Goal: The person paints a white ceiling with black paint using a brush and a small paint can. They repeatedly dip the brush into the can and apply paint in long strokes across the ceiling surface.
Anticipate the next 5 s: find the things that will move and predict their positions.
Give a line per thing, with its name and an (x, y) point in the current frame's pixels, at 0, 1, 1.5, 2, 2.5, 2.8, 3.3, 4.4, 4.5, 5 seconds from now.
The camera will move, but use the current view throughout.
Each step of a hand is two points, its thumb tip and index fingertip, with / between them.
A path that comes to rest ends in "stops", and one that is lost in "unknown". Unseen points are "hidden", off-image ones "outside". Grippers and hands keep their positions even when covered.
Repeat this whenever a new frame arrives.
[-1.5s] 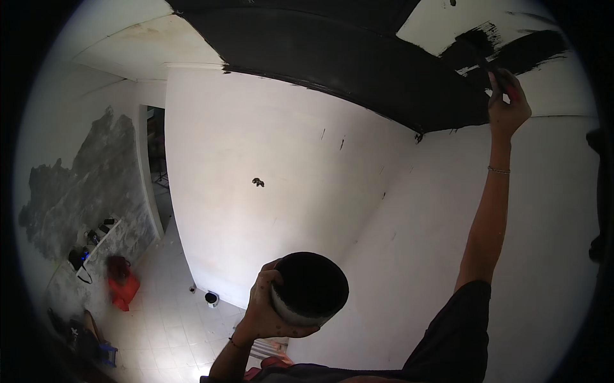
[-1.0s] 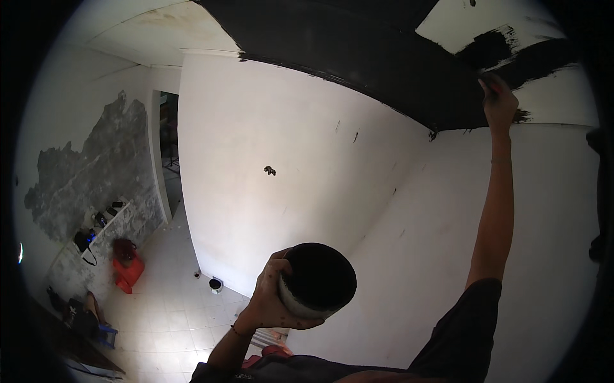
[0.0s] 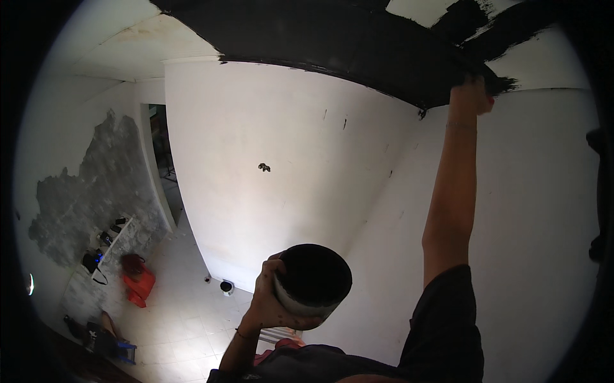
small paint can: (313, 281) (302, 281) (298, 279) (298, 275) (293, 279) (290, 279) (291, 278) (292, 280) (292, 280) (297, 276)
paintbrush with red-tipped handle: (474, 77) (545, 37) (473, 71) hidden (460, 65) (463, 42) (521, 19) (473, 65) (504, 46) hidden
left hand: (317, 320)/(286, 266) (307, 319)/(274, 265) (304, 318)/(270, 266) (305, 311)/(273, 262) (300, 314)/(266, 266) (298, 311)/(262, 265) (295, 305)/(263, 262) (297, 309)/(267, 258) (295, 307)/(266, 259) (301, 302)/(272, 254)
right hand: (492, 90)/(492, 81) (534, 39)/(538, 29) (483, 73)/(481, 71) unknown

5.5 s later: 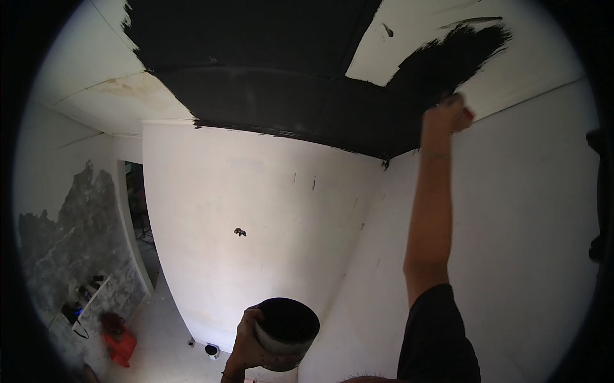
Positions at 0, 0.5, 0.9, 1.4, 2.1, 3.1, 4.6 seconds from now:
small paint can: (287, 332) (282, 331) (277, 335) (274, 329) (303, 334) (317, 337) (310, 337)
paintbrush with red-tipped handle: (449, 91) (504, 69) (438, 100) (544, 84) (350, 315) (328, 322) (332, 318)
left hand: (293, 355)/(263, 314) (290, 353)/(257, 313) (286, 359)/(251, 318) (285, 352)/(250, 313) (318, 357)/(288, 332) (329, 360)/(305, 338) (326, 356)/(299, 338)
right hand: (458, 92)/(459, 102) (505, 81)/(505, 83) (447, 103)/(449, 113) (529, 104)/(539, 86) (355, 313)/(361, 302) (322, 323)/(327, 318) (324, 320)/(328, 311)

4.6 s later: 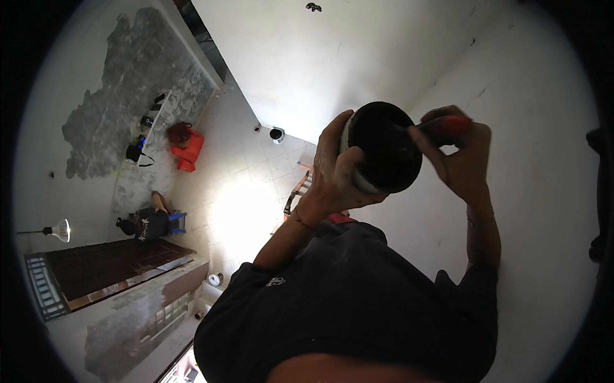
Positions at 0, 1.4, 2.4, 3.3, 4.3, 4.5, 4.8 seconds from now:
small paint can: (381, 147) (361, 115) (370, 111) (336, 117) (344, 123) (337, 123) (329, 124)
paintbrush with red-tipped handle: (422, 132) (426, 97) hidden hidden hidden hidden hidden
left hand: (390, 182)/(365, 146) (375, 154)/(341, 106) (384, 155)/(342, 99) (357, 162)/(304, 110) (359, 169)/(312, 115) (356, 171)/(306, 116) (350, 171)/(296, 117)
right hand: (410, 131)/(420, 119) (440, 84)/(444, 89) unknown

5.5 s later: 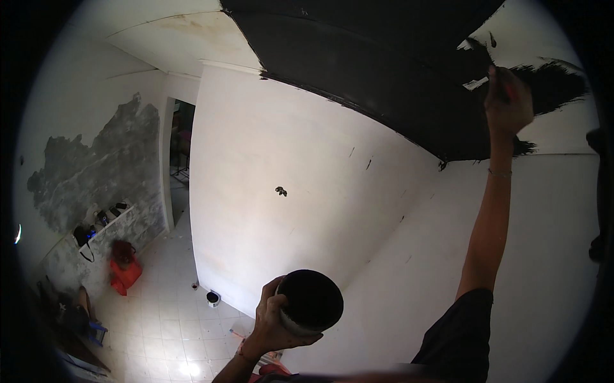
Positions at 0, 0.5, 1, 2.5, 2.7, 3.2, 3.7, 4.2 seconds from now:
small paint can: (310, 302) (312, 303) (313, 303) (317, 309) (316, 310) (308, 309) (303, 309) (275, 310)
paintbrush with red-tipped handle: (489, 67) (489, 60) (491, 52) hidden (520, 30) (461, 72) (503, 76) (426, 84)
left hand: (320, 333)/(289, 295) (322, 334)/(292, 295) (322, 334)/(294, 295) (324, 339)/(297, 300) (324, 342)/(295, 302) (316, 339)/(287, 301) (312, 340)/(280, 304) (287, 336)/(249, 298)
right hand: (489, 67)/(498, 68) (486, 58)/(494, 55) (487, 51)/(499, 45) unknown

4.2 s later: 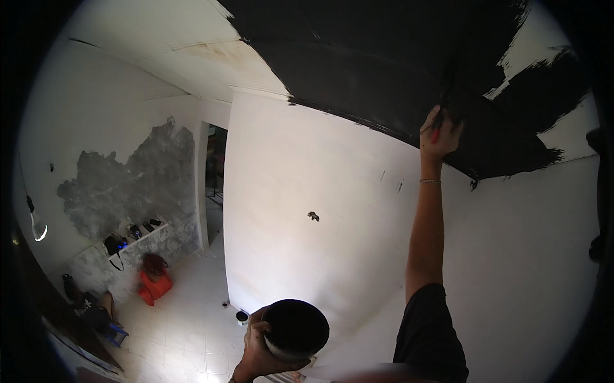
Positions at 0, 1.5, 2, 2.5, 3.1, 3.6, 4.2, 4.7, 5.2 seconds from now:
small paint can: (296, 329) (283, 329) (288, 334) (284, 333) (273, 334) (268, 334) (265, 337) (273, 334) (278, 335)
paintbrush with red-tipped handle: (444, 101) (446, 95) (441, 101) (451, 109) (431, 117) (440, 120) (399, 80) (405, 78) (465, 116)
left hand: (305, 355)/(270, 316) (296, 357)/(259, 319) (299, 360)/(265, 324) (297, 361)/(262, 323) (288, 360)/(251, 318) (286, 361)/(247, 324) (290, 359)/(246, 322) (290, 357)/(249, 321) (293, 360)/(253, 323)
right hand: (436, 106)/(442, 111) (440, 104)/(445, 104) (439, 110)/(441, 107) (448, 110)/(452, 115) (427, 124)/(431, 128) (429, 125)/(437, 122) (394, 94)/(387, 79) (407, 96)/(400, 83) (459, 124)/(465, 122)

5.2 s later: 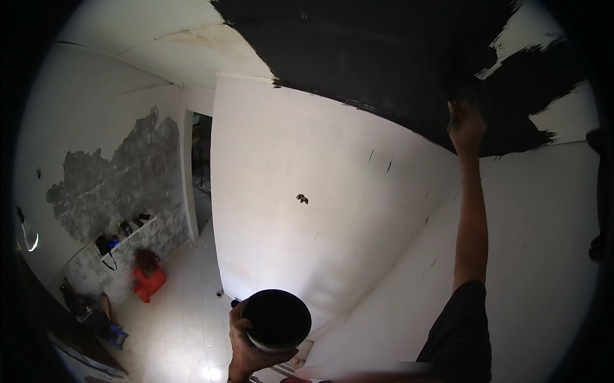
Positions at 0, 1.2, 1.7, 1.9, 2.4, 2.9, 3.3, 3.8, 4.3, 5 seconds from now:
small paint can: (276, 321) (320, 322) (320, 318) (324, 319) (329, 323) (327, 328) (355, 342) (386, 347) (386, 356) (384, 354)
paintbrush with red-tipped handle: (455, 94) hidden hidden hidden (492, 42) (416, 249) (422, 335) (410, 341) (404, 345) (404, 345)
left hand: (293, 346)/(251, 310) (331, 349)/(296, 316) (330, 344)/(296, 307) (333, 345)/(301, 310) (341, 351)/(308, 320) (340, 351)/(309, 330) (359, 363)/(345, 343) (385, 365)/(382, 349) (385, 372)/(387, 359) (384, 374)/(383, 359)

